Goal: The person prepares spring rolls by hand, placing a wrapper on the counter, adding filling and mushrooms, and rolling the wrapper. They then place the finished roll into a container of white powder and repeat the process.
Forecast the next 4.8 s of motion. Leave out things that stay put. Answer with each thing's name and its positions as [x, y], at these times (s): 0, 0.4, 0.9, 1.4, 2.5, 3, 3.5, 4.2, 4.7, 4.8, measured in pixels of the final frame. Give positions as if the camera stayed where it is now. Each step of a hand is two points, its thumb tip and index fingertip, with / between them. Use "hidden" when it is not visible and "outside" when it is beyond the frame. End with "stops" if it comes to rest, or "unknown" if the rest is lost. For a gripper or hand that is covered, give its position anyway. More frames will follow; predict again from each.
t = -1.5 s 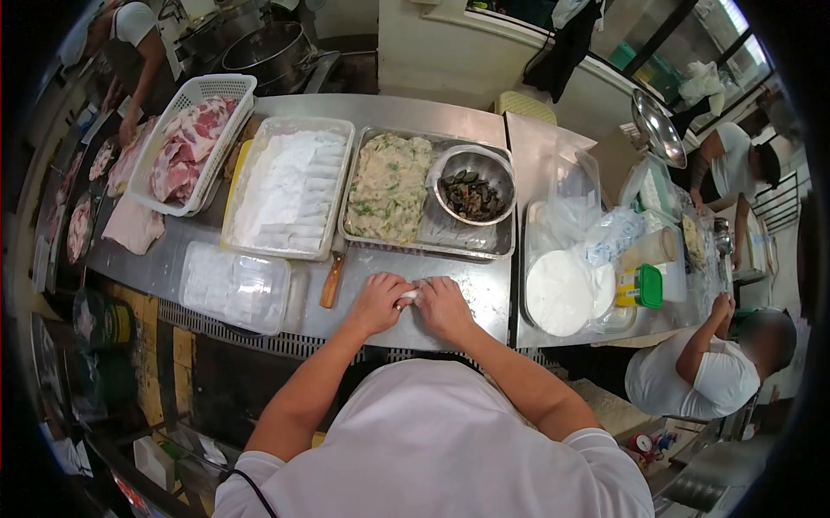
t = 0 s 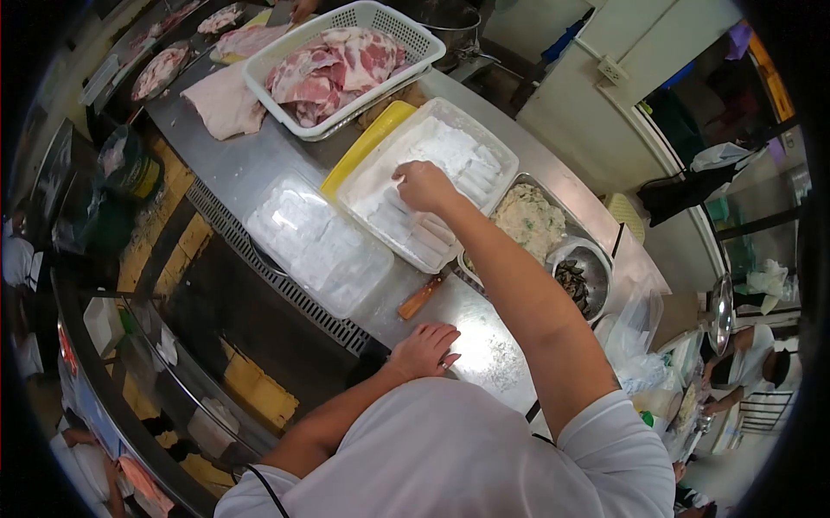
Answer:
round translucent spring roll wrapper: hidden hidden hidden [588, 401] [584, 396] [576, 393] [509, 372] [481, 339] [479, 335] [473, 332]
left hand: [457, 356]/[458, 334] [456, 356]/[458, 335] [459, 363]/[466, 341] [481, 379]/[493, 362] [481, 379]/[492, 361] [480, 378]/[491, 360] [481, 390]/[510, 384] [458, 356]/[462, 346] [454, 359]/[465, 355] [455, 361]/[462, 355]
right hand: [402, 190]/[393, 180] [408, 202]/[392, 191] [494, 366]/[494, 365] [558, 416]/[567, 409] [561, 412]/[563, 417] [569, 413]/[572, 417] [494, 405]/[499, 398] [494, 379]/[502, 375] [504, 397]/[519, 379] [515, 379]/[530, 359]

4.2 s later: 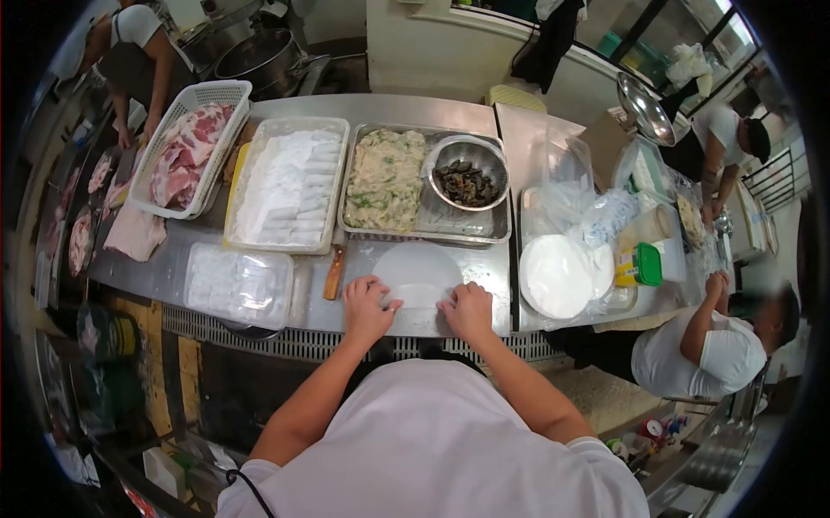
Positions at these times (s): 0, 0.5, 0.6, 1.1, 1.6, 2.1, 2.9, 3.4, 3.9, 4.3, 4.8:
portion of beige and green filling: hidden hidden hidden [402, 223] [415, 213] [401, 297] [403, 296] [400, 298] [404, 297] stops
right hand: [446, 305]/[452, 296] [468, 315]/[469, 290] [458, 292]/[459, 266] [402, 228]/[398, 223] [404, 212]/[397, 215] [405, 303]/[398, 299] [415, 294]/[409, 290] [415, 294]/[411, 293] [416, 296]/[412, 293] [424, 296]/[419, 284] [457, 234]/[455, 226]

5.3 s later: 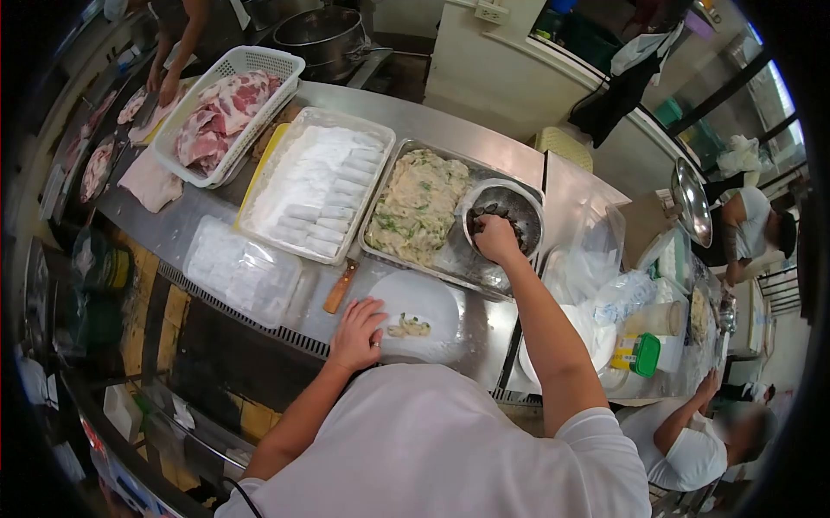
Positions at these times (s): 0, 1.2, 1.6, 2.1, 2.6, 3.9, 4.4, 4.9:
round translucent spring roll wrapper: [414, 307] [414, 307] [414, 307] [414, 307] [414, 307] [411, 316] [411, 315] [409, 324]
dark mushroom piece: hidden hidden [485, 226] [412, 324] [409, 327] hidden hidden hidden
left hand: [376, 334]/[384, 317] [376, 334]/[384, 319] [376, 335]/[384, 318] [375, 334]/[384, 318] [375, 332]/[380, 313] [402, 347]/[402, 341] [393, 347]/[400, 321] [391, 373]/[404, 336]
right hand: [478, 235]/[477, 219] [473, 232]/[474, 224] [483, 229]/[479, 222] [416, 329]/[414, 319] [423, 327]/[423, 322] [420, 345]/[426, 344] [410, 347]/[408, 338] [419, 369]/[419, 341]

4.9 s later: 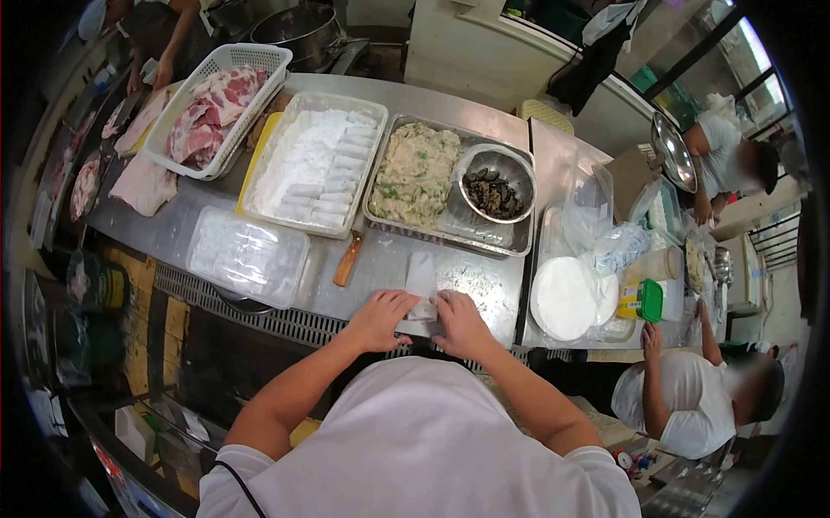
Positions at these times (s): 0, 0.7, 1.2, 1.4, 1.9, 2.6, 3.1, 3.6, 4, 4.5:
left hand: [409, 339]/[418, 298] [421, 310]/[422, 306] [416, 312]/[424, 298] [417, 301]/[420, 291] stops
right hand: [437, 331]/[434, 301] [431, 314]/[433, 309] [429, 315]/[430, 303] [432, 308]/[434, 298] [446, 277]/[457, 257] [434, 251]/[423, 230] [452, 288]/[425, 268] [454, 288]/[458, 255] [449, 259]/[450, 234] [459, 280]/[442, 245]

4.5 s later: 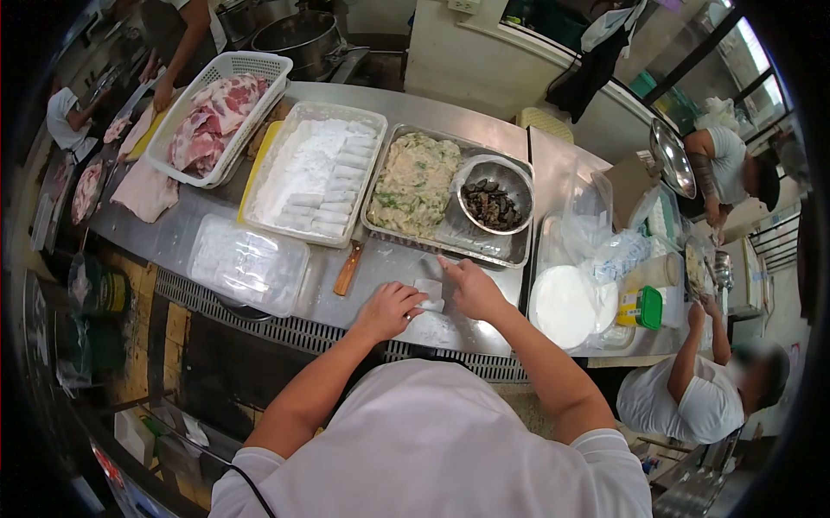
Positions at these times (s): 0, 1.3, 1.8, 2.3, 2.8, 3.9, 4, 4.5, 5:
round translucent spring roll wrapper: [429, 302] [429, 305] [422, 299] [423, 281] [393, 241] [308, 187] stops
left hand: [420, 312]/[426, 297] [419, 312]/[425, 297] [421, 305]/[425, 290] [419, 287]/[418, 266] [401, 303]/[395, 282] [404, 307]/[398, 286] [405, 308]/[399, 288] [451, 325]/[459, 310] [458, 321]/[462, 305]
right hand: [458, 290]/[441, 255] [460, 306]/[436, 286] [431, 311]/[428, 295] [431, 293]/[434, 272] [398, 252]/[399, 229] [352, 203]/[343, 194] [387, 242]/[383, 234] [461, 344]/[464, 332] [473, 338]/[474, 328]

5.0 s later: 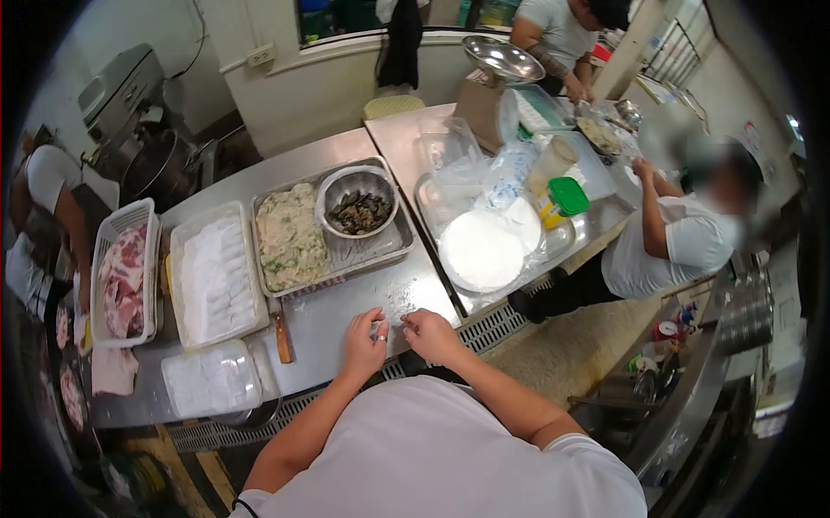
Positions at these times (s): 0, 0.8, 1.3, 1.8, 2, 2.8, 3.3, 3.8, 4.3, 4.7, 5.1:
round translucent spring roll wrapper: [481, 251] [483, 245] [483, 245] [455, 263] [446, 266] [352, 310] [350, 304] [352, 309] stops
left hand: [384, 325]/[379, 311] [379, 328]/[370, 313] [396, 324]/[390, 308] [430, 307]/[422, 285] [431, 300]/[419, 263] [345, 352]/[344, 343] [346, 331]/[338, 323] [349, 341]/[347, 333] [348, 346]/[340, 335] stops
right hand: [406, 331]/[404, 322] [464, 278]/[467, 275] [466, 273]/[472, 273] [463, 275]/[469, 280] [459, 288]/[462, 282] [386, 334]/[384, 327] [374, 331]/[368, 309] [403, 312]/[399, 290] [327, 266]/[317, 260] [316, 269]/[320, 271] [317, 274]/[325, 273]

